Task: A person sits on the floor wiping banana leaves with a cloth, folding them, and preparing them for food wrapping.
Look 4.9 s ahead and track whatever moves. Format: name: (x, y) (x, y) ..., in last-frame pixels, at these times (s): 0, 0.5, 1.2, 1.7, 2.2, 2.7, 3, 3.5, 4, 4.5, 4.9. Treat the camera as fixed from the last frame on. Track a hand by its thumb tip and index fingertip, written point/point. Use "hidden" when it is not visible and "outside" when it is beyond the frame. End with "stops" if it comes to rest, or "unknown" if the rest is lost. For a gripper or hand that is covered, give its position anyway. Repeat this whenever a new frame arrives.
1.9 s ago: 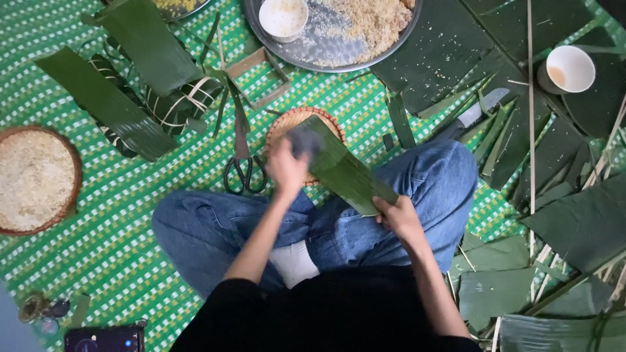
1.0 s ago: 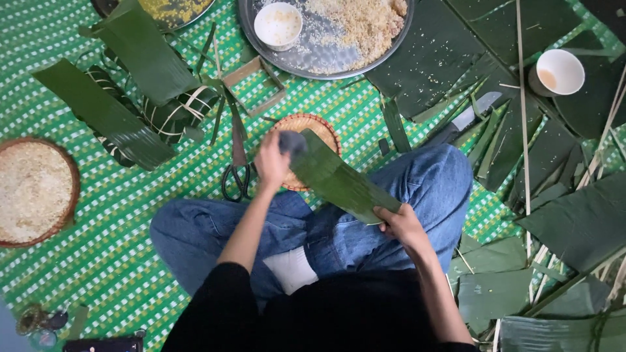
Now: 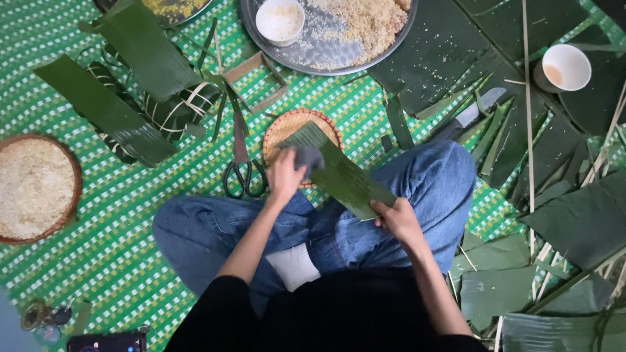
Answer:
dark grey cloth: (308, 158) (310, 141) (300, 144) (304, 151) (313, 159) (322, 152) (306, 134) (313, 148) (304, 131) (262, 119) (306, 167)
rectangular banana leaf piece: (339, 173) (361, 171) (326, 185) (321, 180) (325, 183) (324, 190) (323, 185) (325, 185) (322, 186) (321, 183) (322, 163)
left hand: (305, 168)/(295, 149) (312, 156)/(310, 128) (311, 143)/(297, 138) (301, 158)/(294, 144) (306, 165)/(305, 146) (314, 160)/(314, 137) (298, 139)/(298, 120) (299, 157)/(307, 136) (299, 136)/(299, 124) (270, 123)/(258, 119) (297, 161)/(308, 165)
right hand: (373, 204)/(373, 216) (391, 192)/(400, 185) (339, 214)/(342, 203) (341, 209)/(345, 206) (344, 209)/(348, 210) (347, 212)/(350, 211) (348, 211)/(349, 213) (347, 208)/(349, 208) (348, 208)/(348, 209) (346, 210)/(347, 203) (311, 237)/(325, 201)

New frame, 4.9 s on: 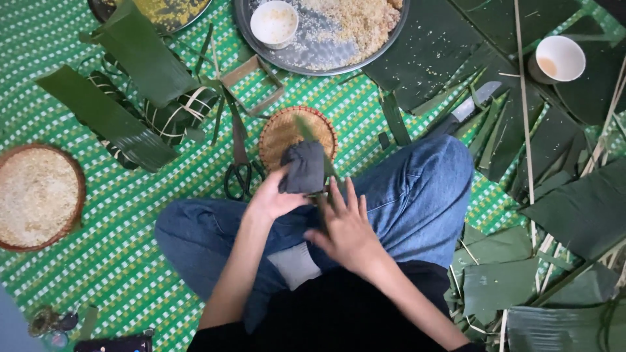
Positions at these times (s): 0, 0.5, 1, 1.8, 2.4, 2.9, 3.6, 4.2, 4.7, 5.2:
dark grey cloth: (303, 166) (308, 167) (293, 167) (304, 150) (297, 151) (320, 156) (311, 143) (296, 131) (306, 152) (301, 162)
rectangular banana leaf piece: (319, 161) (325, 187) (327, 181) (315, 157) (315, 165) (312, 164) (318, 169) (330, 182) (336, 185) (335, 183)
left hand: (294, 161)/(305, 165) (304, 172)/(308, 167) (291, 172)/(296, 154) (300, 154)/(296, 139) (293, 155)/(288, 141) (316, 159)/(317, 146) (307, 145)/(304, 134) (293, 134)/(289, 124) (303, 155)/(296, 141) (299, 164)/(292, 152)
right hand: (308, 234)/(322, 199) (326, 193)/(336, 176) (410, 152)/(396, 143) (343, 192)/(349, 195) (349, 195)/(357, 197) (345, 195)/(353, 197) (349, 198)/(354, 202) (369, 210)/(368, 215) stops

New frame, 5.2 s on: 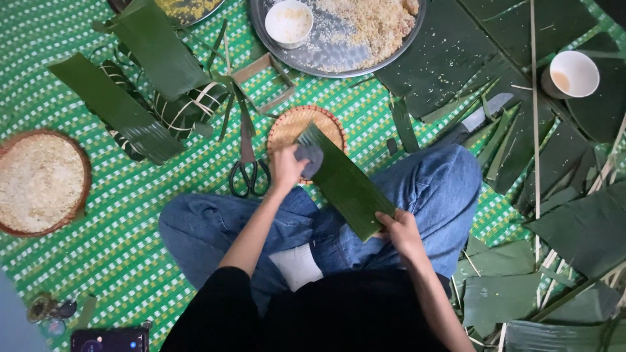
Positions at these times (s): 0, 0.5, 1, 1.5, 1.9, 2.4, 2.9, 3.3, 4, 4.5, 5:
dark grey cloth: (309, 159) (309, 156) (288, 145) (322, 167) (293, 154) (323, 127) (291, 132) (318, 149) (304, 125) (312, 134) (305, 150)
rectangular banana leaf piece: (344, 183) (344, 180) (368, 131) (392, 128) (345, 171) (339, 176) (334, 176) (336, 180) (331, 178) (333, 183) (337, 178)
left hand: (307, 162)/(301, 149) (311, 161)/(304, 146) (286, 133)/(293, 135) (311, 168)/(334, 146) (290, 160)/(303, 144) (318, 133)/(315, 110) (287, 136)/(282, 121) (311, 148)/(311, 136) (298, 124)/(295, 117) (304, 135)/(300, 125) (299, 153)/(295, 142)
right hand: (377, 213)/(376, 218) (379, 212)/(378, 218) (389, 203)/(385, 201) (420, 179)/(420, 142) (389, 176)/(384, 164) (354, 194)/(357, 190) (359, 205)/(361, 200) (358, 207)/(363, 199) (359, 205)/(363, 199) (356, 206)/(364, 200) (361, 203)/(365, 196)

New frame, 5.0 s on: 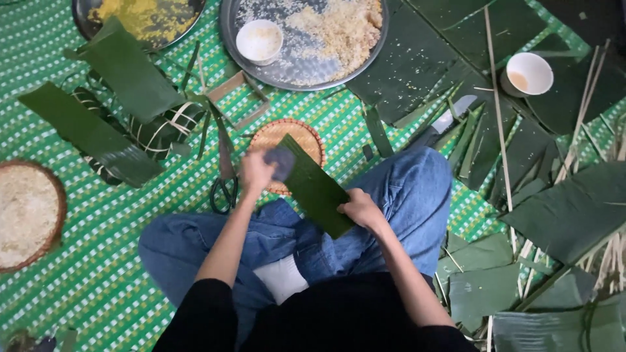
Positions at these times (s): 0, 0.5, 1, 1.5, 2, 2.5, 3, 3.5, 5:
dark grey cloth: (280, 162) (190, 165) (174, 185) (185, 182) (175, 186) (116, 204) (110, 226) stops
rectangular banana leaf piece: (313, 187) (309, 183) (448, 175) (594, 251) (489, 114) (261, 141) (252, 139) (264, 126) (399, 216)
square wooden mold frame: (239, 100) (239, 100) (239, 100) (239, 100) (239, 100) (239, 100) (239, 100) (239, 100) (292, 146)
left hand: (275, 166)/(271, 156) (198, 158)/(177, 163) (166, 188)/(169, 180) (181, 186)/(184, 176) (166, 194)/(175, 187) (108, 215)/(100, 213) (227, 217)/(281, 210) (250, 167)/(251, 148) (268, 186)/(261, 161)
right hand: (338, 209)/(343, 202) (339, 207)/(335, 198) (490, 238)/(485, 236) outside (554, 152)/(551, 96) (313, 122)/(308, 100) (300, 139)/(293, 125) (316, 212)/(319, 194) (428, 209)/(426, 228)

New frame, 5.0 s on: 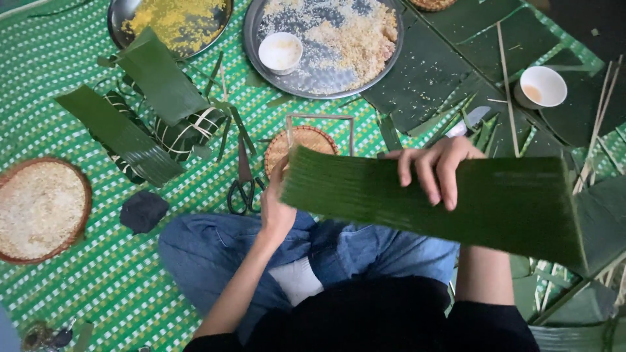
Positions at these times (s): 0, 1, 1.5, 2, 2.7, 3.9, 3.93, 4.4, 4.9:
rectangular banana leaf piece: (430, 200) (370, 177) (374, 183) (357, 183) (339, 190) (284, 165) (278, 163) (255, 160) (272, 167)
square wooden mold frame: (320, 147) (367, 163) (369, 181) (363, 177) (359, 164) (341, 184) (340, 182) (304, 165) (315, 168)
left hand: (296, 182)/(292, 158) (336, 195)/(350, 187) (363, 216)/(363, 203) (359, 206)/(359, 192) (338, 220)/(341, 191) (260, 176)/(253, 162) (254, 174)/(246, 162) (233, 167)/(222, 171) (260, 178)/(247, 181)
right hand: (459, 193)/(455, 212) (378, 179)/(363, 166) (366, 166)/(350, 170) (374, 161)/(351, 180) (371, 154)/(356, 172) (357, 174)/(345, 181) (356, 173)/(346, 178) (320, 159)/(326, 156) (328, 162)/(343, 145)

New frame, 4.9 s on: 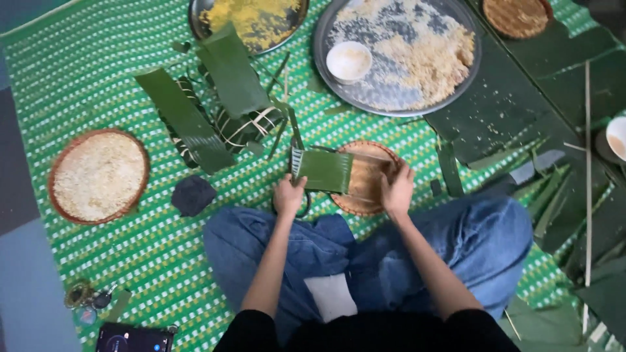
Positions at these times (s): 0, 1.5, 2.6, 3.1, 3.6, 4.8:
square wooden mold frame: (370, 180) hidden (410, 178) (410, 178) hidden (383, 176)
long banana leaf piece: (184, 119) (388, 153) (379, 189) (394, 165) (398, 173) (354, 172)
narrow banana leaf strip: hidden hidden (208, 122) (218, 141) stops
left hand: (307, 177)/(293, 177) (396, 162)/(359, 136) (210, 97)/(174, 111) (352, 172)/(348, 173) (347, 136)/(374, 158) (353, 165)/(355, 161)
right hand: (382, 175)/(400, 160) (384, 159)/(370, 169) (382, 175)/(381, 175) (385, 173)/(390, 167) (388, 183)/(383, 171) (392, 193)/(399, 189)

